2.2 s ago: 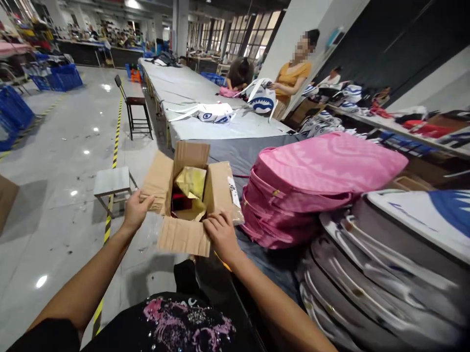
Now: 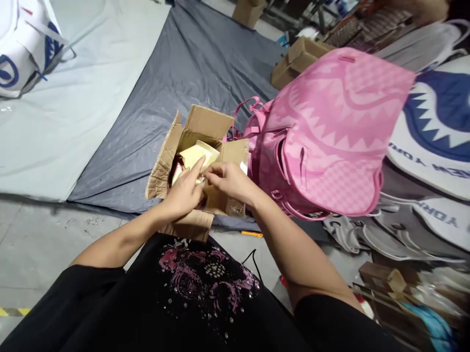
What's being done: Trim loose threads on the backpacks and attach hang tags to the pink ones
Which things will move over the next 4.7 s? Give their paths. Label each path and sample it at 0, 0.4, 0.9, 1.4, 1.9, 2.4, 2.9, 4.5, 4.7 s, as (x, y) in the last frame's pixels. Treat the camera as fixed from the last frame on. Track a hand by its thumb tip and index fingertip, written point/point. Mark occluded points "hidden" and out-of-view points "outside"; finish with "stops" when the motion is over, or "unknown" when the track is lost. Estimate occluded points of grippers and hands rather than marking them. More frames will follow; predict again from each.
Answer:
red hang tag with white barcode label: hidden hidden (164, 201) hidden hidden hidden hidden (240, 221) (239, 224)
left hand: (204, 182)/(213, 159) (196, 177)/(198, 178) (175, 178)/(179, 175) (246, 246)/(268, 244) (232, 226)/(235, 227) unknown
right hand: (207, 174)/(204, 179) (240, 188)/(236, 192) (273, 197)/(270, 207) (258, 181)/(253, 170) (256, 218)/(250, 218) unknown

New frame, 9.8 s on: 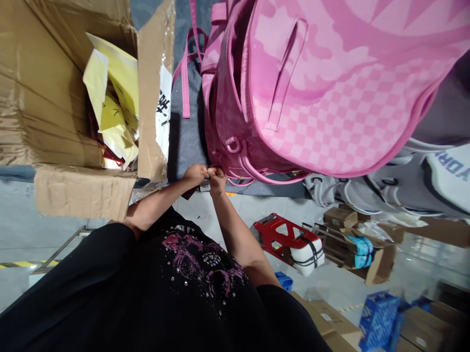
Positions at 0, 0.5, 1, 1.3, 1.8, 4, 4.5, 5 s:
dark hang tag with red string: hidden hidden hidden hidden hidden hidden (81, 155) (39, 130)

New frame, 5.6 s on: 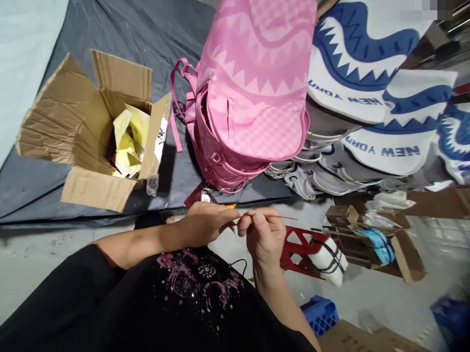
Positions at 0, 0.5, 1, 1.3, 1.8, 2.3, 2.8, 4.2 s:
dark hang tag with red string: (229, 226) (207, 195) (197, 191) (193, 189) (186, 186) (190, 185) (195, 185) hidden
left hand: (230, 221)/(235, 222) (206, 191)/(211, 190) unknown
right hand: (256, 214)/(251, 214) (217, 182)/(214, 185) (210, 179)/(209, 176) (209, 179)/(208, 176) (211, 182)/(210, 186) (205, 179)/(207, 182) stops

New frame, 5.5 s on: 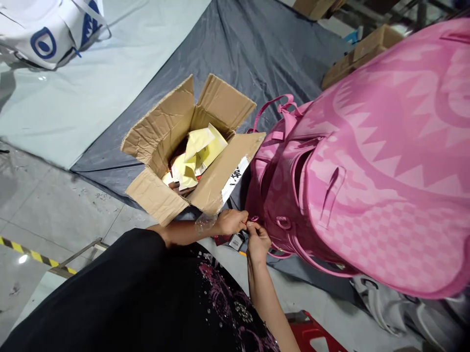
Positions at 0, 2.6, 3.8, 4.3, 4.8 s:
crumpled yellow paper: (197, 154) (197, 154) (197, 154) (196, 146) (195, 135)
left hand: (245, 224)/(245, 223) (250, 233)/(255, 219) (158, 137)/(156, 119) (158, 133)/(156, 117) (154, 128)/(151, 110)

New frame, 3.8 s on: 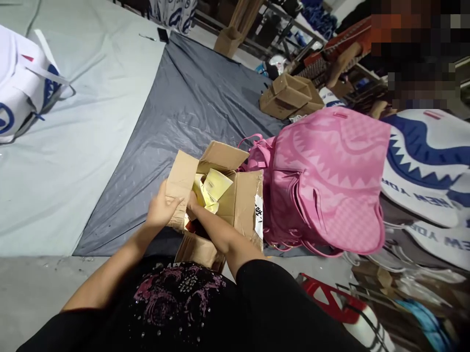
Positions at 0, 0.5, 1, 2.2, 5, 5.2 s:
open cardboard box: (214, 205) (208, 201) (200, 200) (239, 224) (216, 192) (217, 191)
crumpled yellow paper: (211, 190) (211, 188) (211, 185) (244, 221) hidden (220, 188)
thin red tag string: hidden hidden hidden (251, 230) (172, 172) (175, 171)
left hand: (180, 197)/(170, 179) (181, 194)/(171, 178) (175, 191)/(164, 172) (236, 226)/(241, 223) (177, 180)/(173, 184) (178, 180)/(174, 184)

